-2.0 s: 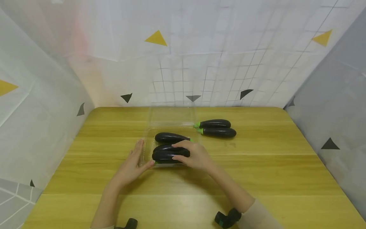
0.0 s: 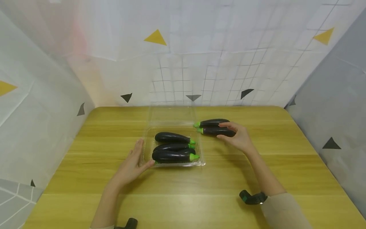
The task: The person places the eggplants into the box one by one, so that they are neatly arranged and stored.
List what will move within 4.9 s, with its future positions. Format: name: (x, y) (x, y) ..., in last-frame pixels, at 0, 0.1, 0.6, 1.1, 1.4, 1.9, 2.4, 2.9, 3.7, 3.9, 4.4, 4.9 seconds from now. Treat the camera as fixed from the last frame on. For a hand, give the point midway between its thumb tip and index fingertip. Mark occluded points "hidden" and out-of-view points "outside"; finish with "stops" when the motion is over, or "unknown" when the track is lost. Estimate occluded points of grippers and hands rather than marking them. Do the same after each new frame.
dark purple eggplant: (218, 132) (218, 132) (218, 131) (217, 130) (217, 133) (218, 140) (219, 135) (212, 130) (191, 133) (184, 135) (177, 140) (176, 143)
right hand: (223, 131) (223, 131) (226, 130) (225, 132) (226, 134) (226, 142) (228, 138) (220, 133) (200, 136) (194, 138) (186, 142) (186, 142)

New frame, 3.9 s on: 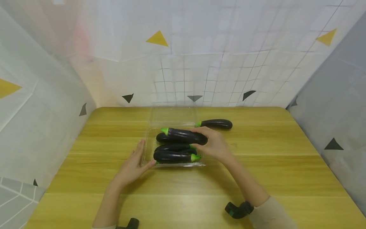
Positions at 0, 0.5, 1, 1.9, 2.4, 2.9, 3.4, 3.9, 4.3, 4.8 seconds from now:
dark purple eggplant: (185, 136) (178, 141) (177, 144) (177, 141) stops
right hand: (195, 138) (188, 143) (187, 143) (206, 134) (212, 132) (215, 130) (219, 127) (221, 124) (223, 124) (225, 128)

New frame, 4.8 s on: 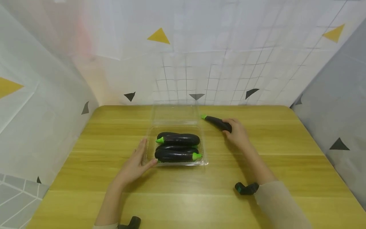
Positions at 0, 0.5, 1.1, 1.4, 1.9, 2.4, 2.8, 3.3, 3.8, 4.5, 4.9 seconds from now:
dark purple eggplant: (218, 123) (217, 130) (221, 121) (212, 117) (191, 123) (184, 126) (183, 126) (181, 131) stops
right hand: (227, 127) (227, 133) (231, 126) (222, 123) (203, 127) (196, 127) (195, 128) (192, 130) (194, 126) (200, 120) (201, 119)

